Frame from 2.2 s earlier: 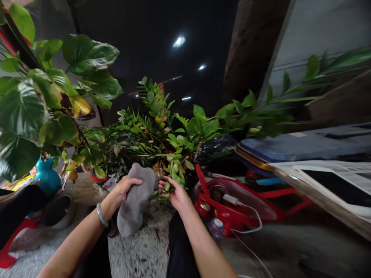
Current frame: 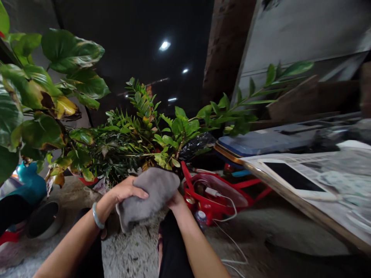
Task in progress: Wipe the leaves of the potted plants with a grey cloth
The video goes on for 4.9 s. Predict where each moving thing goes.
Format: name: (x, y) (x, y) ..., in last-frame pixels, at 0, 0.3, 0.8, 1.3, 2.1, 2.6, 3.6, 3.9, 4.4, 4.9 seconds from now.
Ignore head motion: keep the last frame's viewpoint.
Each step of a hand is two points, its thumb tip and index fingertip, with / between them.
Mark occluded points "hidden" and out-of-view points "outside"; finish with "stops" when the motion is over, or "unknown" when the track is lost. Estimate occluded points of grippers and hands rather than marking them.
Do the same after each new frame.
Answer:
grey cloth: (148, 196) (135, 178) (135, 170) (146, 165) (152, 193) (147, 191) (135, 172) (135, 213) (131, 195) (125, 213)
left hand: (148, 193)/(149, 188) (139, 169)/(138, 166) (136, 164)/(136, 162) (148, 160)/(148, 155) (158, 185)/(158, 181) (152, 179)/(151, 175) (137, 166)/(135, 162) (141, 193)/(141, 190) (131, 177)/(132, 175) (121, 195)/(125, 195)
right hand: (159, 180)/(159, 181) (158, 179)/(157, 179) (157, 179)/(156, 179) (156, 179)/(157, 179) (163, 181)/(161, 183) (159, 181)/(160, 182) (159, 179)/(158, 181) (160, 180)/(160, 181) (159, 181)/(160, 180) (124, 207)/(128, 198)

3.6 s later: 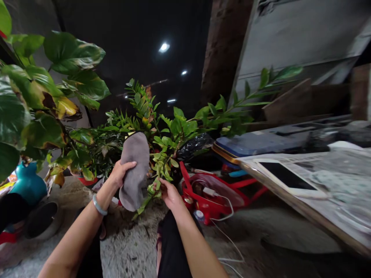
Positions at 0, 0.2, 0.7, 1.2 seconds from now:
grey cloth: (134, 171) (135, 211) (131, 194) (124, 212)
left hand: (137, 165)/(135, 162) (140, 192)/(140, 189) (131, 176)/(131, 174) (121, 194)/(124, 194)
right hand: (158, 179)/(158, 180) (160, 179)/(159, 180) (159, 180)/(160, 180) (124, 205)/(128, 197)

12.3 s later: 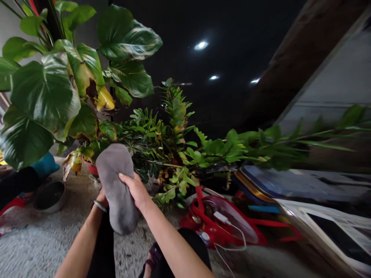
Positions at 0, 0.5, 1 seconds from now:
grey cloth: (118, 188) (123, 189) (138, 193)
right hand: (120, 177)/(119, 174) (124, 178)/(123, 174) (141, 179)/(141, 175)

